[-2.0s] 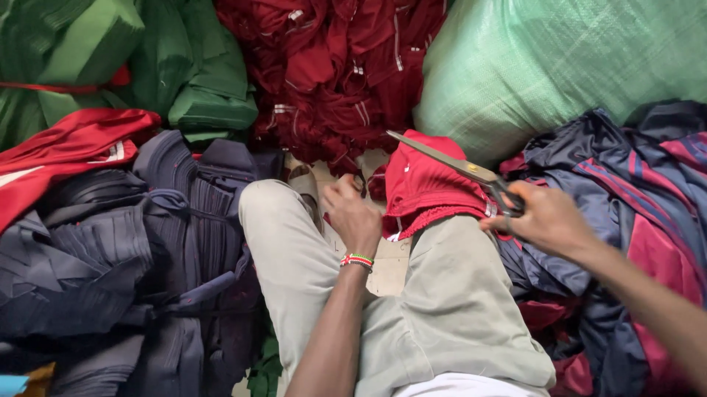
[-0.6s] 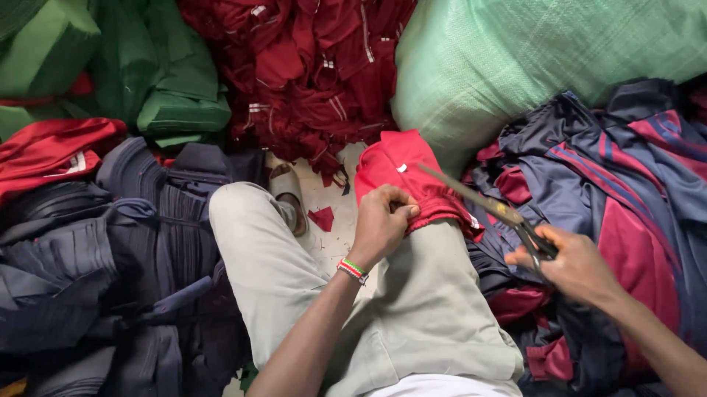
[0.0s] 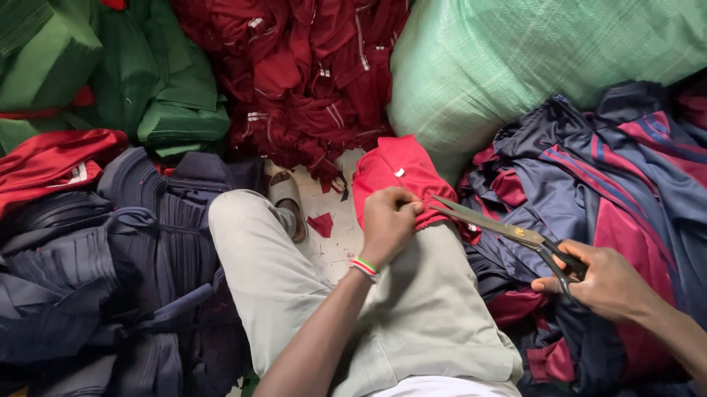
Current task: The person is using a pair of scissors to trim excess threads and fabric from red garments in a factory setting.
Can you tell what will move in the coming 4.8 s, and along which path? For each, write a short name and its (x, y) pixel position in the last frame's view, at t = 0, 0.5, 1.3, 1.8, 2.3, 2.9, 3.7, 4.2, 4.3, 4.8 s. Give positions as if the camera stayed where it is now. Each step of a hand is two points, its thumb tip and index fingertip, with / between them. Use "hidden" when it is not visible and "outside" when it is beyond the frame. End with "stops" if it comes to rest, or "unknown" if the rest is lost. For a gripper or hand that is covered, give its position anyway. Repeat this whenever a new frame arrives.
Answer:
large black-handled scissors: (518, 233) (514, 220) (514, 219) (496, 210) (503, 199) (522, 211) (464, 185) (373, 153) (376, 151) (416, 187)
red garment with white stripes: (405, 185) (407, 185) (403, 186) (401, 186) (403, 188) (407, 186) (407, 190) (365, 191) (362, 188) (371, 198)
left hand: (414, 206)/(418, 205) (406, 212)/(410, 209) (391, 211)/(397, 213) (388, 212)/(392, 211) (355, 228)/(353, 233) (411, 225)/(411, 213) (379, 226)/(385, 212) (400, 225)/(403, 237) (373, 212)/(370, 222) (346, 187)/(345, 196)
right hand: (537, 290)/(567, 283) (547, 268)/(561, 263) (551, 279)/(585, 255) (542, 263)/(574, 232) (542, 255)/(581, 232) (555, 267)/(591, 245) (482, 240)/(510, 228) (397, 209)/(403, 198) (392, 207)/(398, 197) (414, 243)/(440, 227)

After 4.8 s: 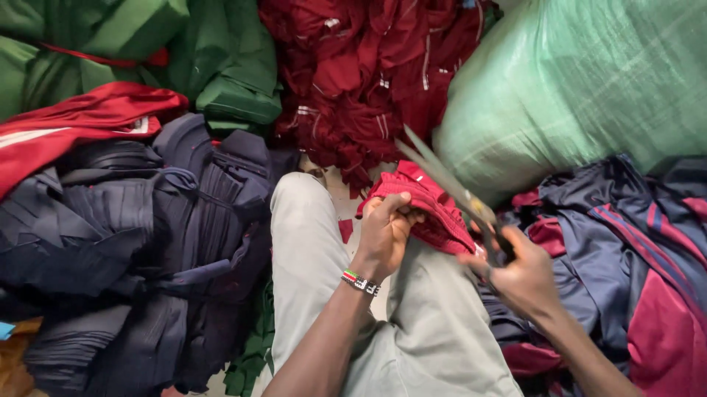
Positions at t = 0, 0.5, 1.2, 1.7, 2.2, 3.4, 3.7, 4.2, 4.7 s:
large black-handled scissors: (475, 206) (481, 231) (489, 238) (489, 234) (489, 234) (597, 248) (510, 169) (490, 175) (458, 170)
red garment with white stripes: (425, 206) (426, 209) (433, 205) (433, 205) (432, 208) (477, 262) (457, 273) (465, 282) (448, 285)
left hand: (410, 190)/(407, 198) (408, 199)/(408, 193) (409, 195)/(412, 196) (408, 194)/(412, 196) (404, 203)/(405, 202) (455, 337)/(483, 321) (441, 188)/(450, 164) (430, 210)/(430, 197) (423, 205)/(425, 207)
right hand: (460, 260)/(491, 251) (478, 287)/(514, 276) (488, 292)/(523, 283) (491, 285)/(525, 281) (507, 276)/(530, 266) (578, 305)/(592, 301) (482, 219)/(498, 211) (469, 231)/(480, 223) (447, 229)/(465, 220)

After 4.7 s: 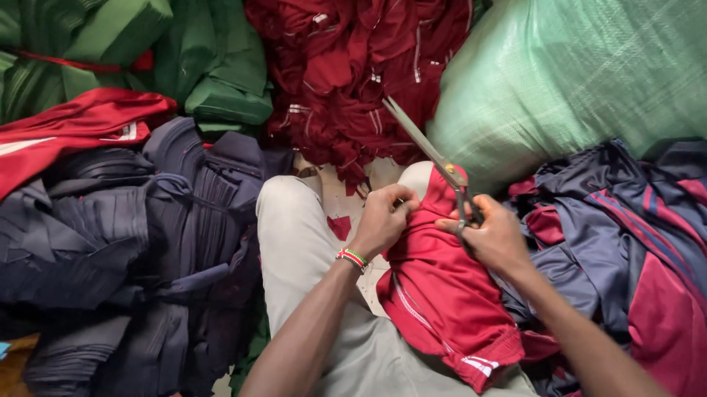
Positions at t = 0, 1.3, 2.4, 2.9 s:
large black-handled scissors: (449, 170) (506, 209) (353, 164) (432, 113)
red garment with white stripes: (444, 285) (460, 275) (458, 265) (446, 256)
left hand: (416, 207)/(418, 208) (415, 201)/(423, 196) (374, 211)/(372, 201) (351, 199)/(345, 203)
right hand: (441, 229)/(458, 219) (578, 258)/(590, 227) (374, 211)/(382, 202) (417, 162)/(433, 168)

